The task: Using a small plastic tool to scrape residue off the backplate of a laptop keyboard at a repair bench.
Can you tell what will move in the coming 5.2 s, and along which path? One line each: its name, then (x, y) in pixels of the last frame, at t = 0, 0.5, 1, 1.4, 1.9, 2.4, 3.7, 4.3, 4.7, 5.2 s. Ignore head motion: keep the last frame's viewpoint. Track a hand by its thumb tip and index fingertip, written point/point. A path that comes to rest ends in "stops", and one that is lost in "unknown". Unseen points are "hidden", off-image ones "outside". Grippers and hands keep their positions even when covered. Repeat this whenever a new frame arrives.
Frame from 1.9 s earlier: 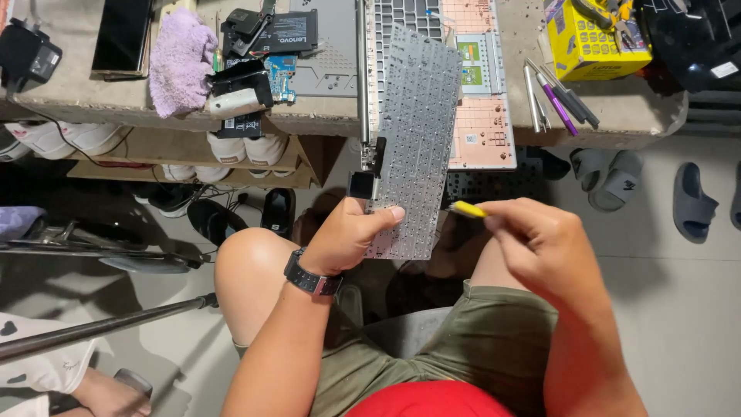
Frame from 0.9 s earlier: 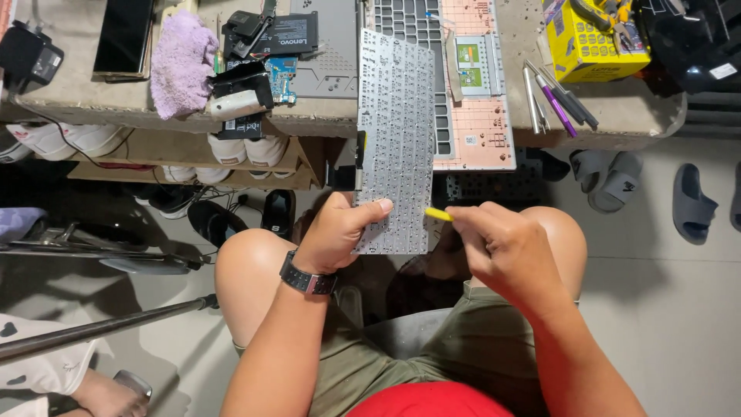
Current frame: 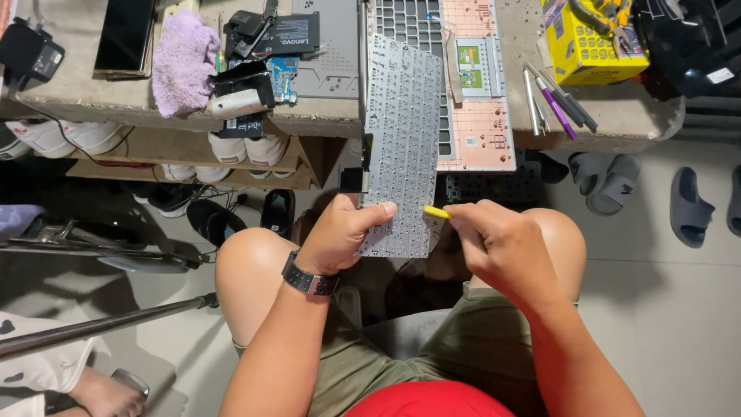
small yellow plastic brush: (443, 214) (447, 213) (443, 220) (443, 211) (441, 211) (463, 212) (457, 207) (454, 205) (450, 234) (461, 212)
right hand: (460, 220)/(445, 216) (468, 220)/(451, 218) (462, 224)/(446, 225) (462, 219)/(448, 217) (459, 220)/(445, 213) (478, 217)/(463, 212) (477, 213)/(463, 210) (473, 211)/(458, 210) (471, 237)/(457, 238) (479, 217)/(464, 214)

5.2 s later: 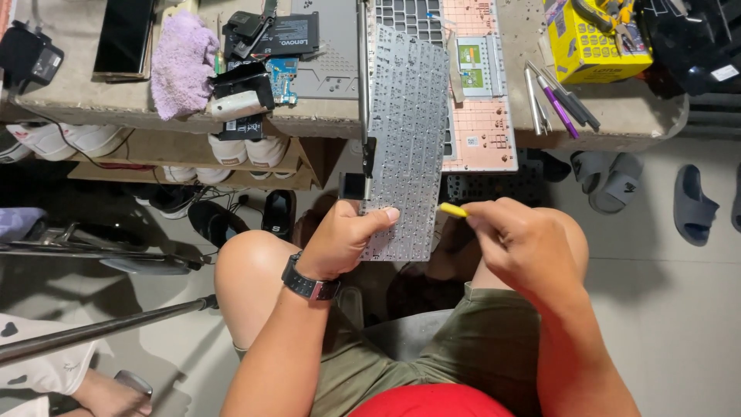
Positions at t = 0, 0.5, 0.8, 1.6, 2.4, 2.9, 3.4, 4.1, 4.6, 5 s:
silver laptop keyboard backplate: (408, 144) (402, 139) (401, 141) (401, 137) (397, 139) (401, 140) (400, 139) (414, 155) (445, 184) (464, 143)
small yellow plastic brush: (461, 213) (444, 228) (444, 231) (441, 238) (434, 247) (446, 226) (450, 220) (486, 185) (523, 197) (510, 201)
left hand: (387, 212)/(392, 202) (385, 209)/(389, 198) (382, 211)/(387, 198) (378, 214)/(383, 202) (386, 208)/(391, 195) (384, 210)/(389, 193) (384, 209)/(389, 195) (390, 217)/(396, 207) (375, 186)/(414, 197) (380, 180)/(391, 157)
right hand: (479, 218)/(464, 214) (461, 236)/(443, 232) (459, 233)/(443, 229) (456, 243)/(441, 240) (445, 250)/(431, 249) (458, 228)/(443, 226) (465, 224)/(451, 225) (494, 191)/(483, 187) (488, 182)/(485, 175) (476, 181)/(494, 191)

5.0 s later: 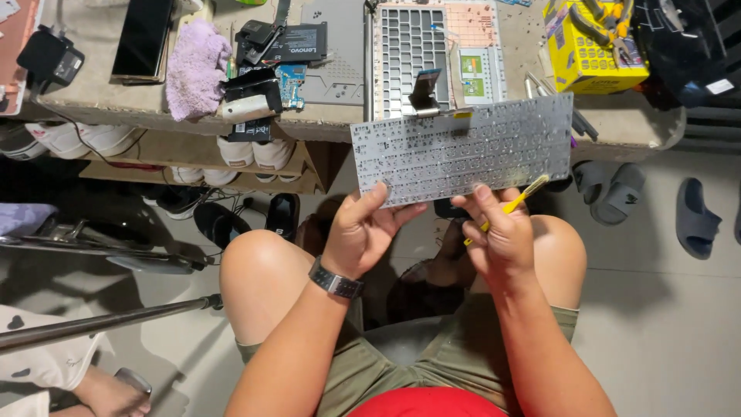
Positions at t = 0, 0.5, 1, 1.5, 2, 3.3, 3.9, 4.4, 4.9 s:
silver laptop keyboard backplate: (465, 151) (434, 156) stops
small yellow plastic brush: (509, 207) (450, 226) (442, 189) (424, 172) (429, 172) (393, 188) (400, 193) (394, 196) (391, 202)
left hand: (384, 184)/(395, 162) (369, 171)/(379, 157) (366, 175)/(374, 160) (362, 173)/(375, 160) (363, 174)/(374, 158) (369, 177)/(376, 169) (369, 182)/(377, 168) (369, 184)/(373, 175) (369, 182)/(375, 174)
right hand: (477, 187)/(494, 197) (425, 236)/(422, 223) (452, 194)/(438, 182) (433, 174)/(420, 166) (442, 172)/(429, 167) (413, 185)/(392, 188) (419, 191)/(400, 194) (414, 193)/(398, 197) (412, 198)/(397, 204)

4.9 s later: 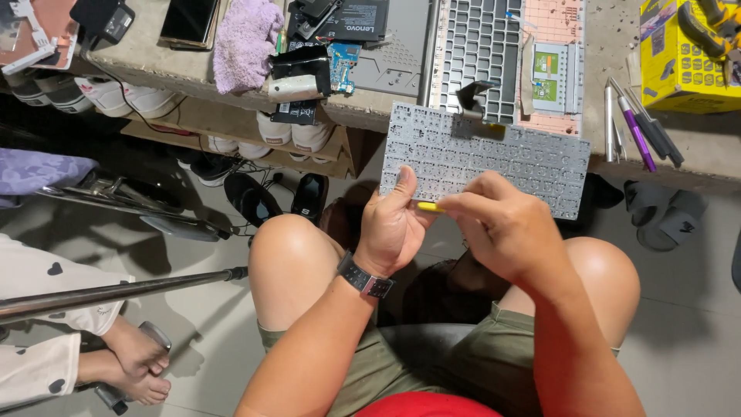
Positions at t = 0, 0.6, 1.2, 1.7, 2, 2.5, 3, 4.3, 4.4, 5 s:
small yellow plastic brush: (437, 207) (441, 200) (439, 198) (453, 195) (441, 198) (447, 197) (445, 195) (447, 209) (468, 190) (456, 193)
right hand: (461, 206)/(444, 211) (469, 199)/(448, 205) (467, 199)/(445, 202) (475, 193)/(457, 196) (464, 200)/(443, 199) (470, 199)/(454, 200) (468, 199)/(452, 201) (462, 205)/(445, 207) (478, 192)/(463, 188) (474, 195)/(458, 194)

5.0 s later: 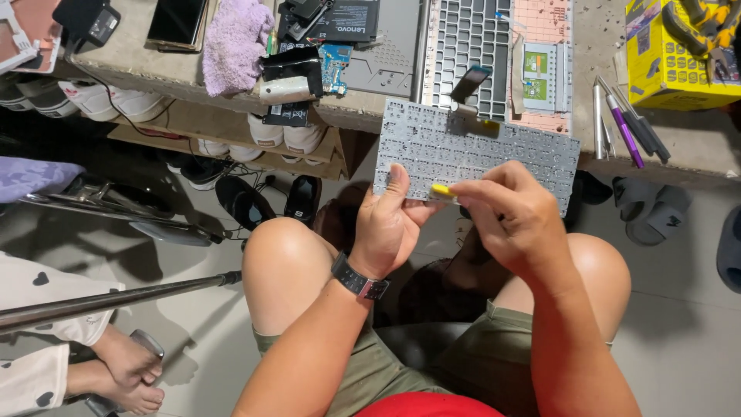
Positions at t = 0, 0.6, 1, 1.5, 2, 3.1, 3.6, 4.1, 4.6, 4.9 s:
silver laptop keyboard backplate: (476, 158) (470, 156) (468, 157) (467, 158) (457, 161) (428, 146) (433, 150) (443, 156) (443, 156) (438, 152)
small yellow plastic brush: (449, 192) (448, 199) (444, 197) (441, 197) (436, 201) (446, 187) (428, 197) (429, 196) (429, 203) (438, 211)
left hand: (402, 169)/(416, 159) (390, 172)/(404, 159) (389, 170)/(405, 158) (383, 162)/(401, 143) (403, 178)/(418, 165) (369, 160)/(435, 175) (381, 174)/(430, 189) (386, 163)/(447, 183) (385, 174)/(436, 186) (386, 175)/(434, 171)
right hand: (468, 194)/(451, 193) (469, 198)/(451, 201) (461, 199)/(444, 199) (465, 197)/(447, 202) (461, 200)/(442, 205) (473, 187)/(451, 189) (452, 195)/(427, 202) (456, 196)/(431, 201) (453, 201)/(430, 204) (463, 204)/(442, 210)

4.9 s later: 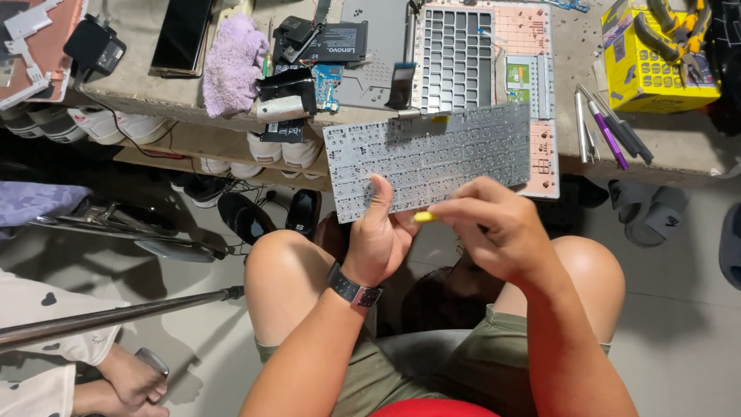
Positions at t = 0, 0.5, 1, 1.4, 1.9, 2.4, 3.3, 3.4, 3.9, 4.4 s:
small yellow plastic brush: (428, 217) (434, 201) (458, 192) (431, 210) (432, 200) (426, 207) (426, 201) (431, 201) (446, 203) (432, 204)
left hand: (380, 184)/(426, 179) (378, 177)/(424, 175) (368, 170)/(416, 154) (374, 182)/(406, 171) (385, 184)/(422, 180) (385, 178)/(429, 189) (394, 187)/(413, 181) (400, 185)/(421, 189) (393, 182)/(417, 187) (394, 190)/(413, 190)
right hand: (452, 209)/(432, 216) (457, 199)/(434, 201) (474, 191)/(457, 190) (457, 207)/(434, 210) (455, 197)/(433, 200) (451, 204)/(432, 209) (450, 201)/(429, 204) (455, 198)/(435, 203) (470, 199)/(450, 204) (456, 203)/(438, 207)

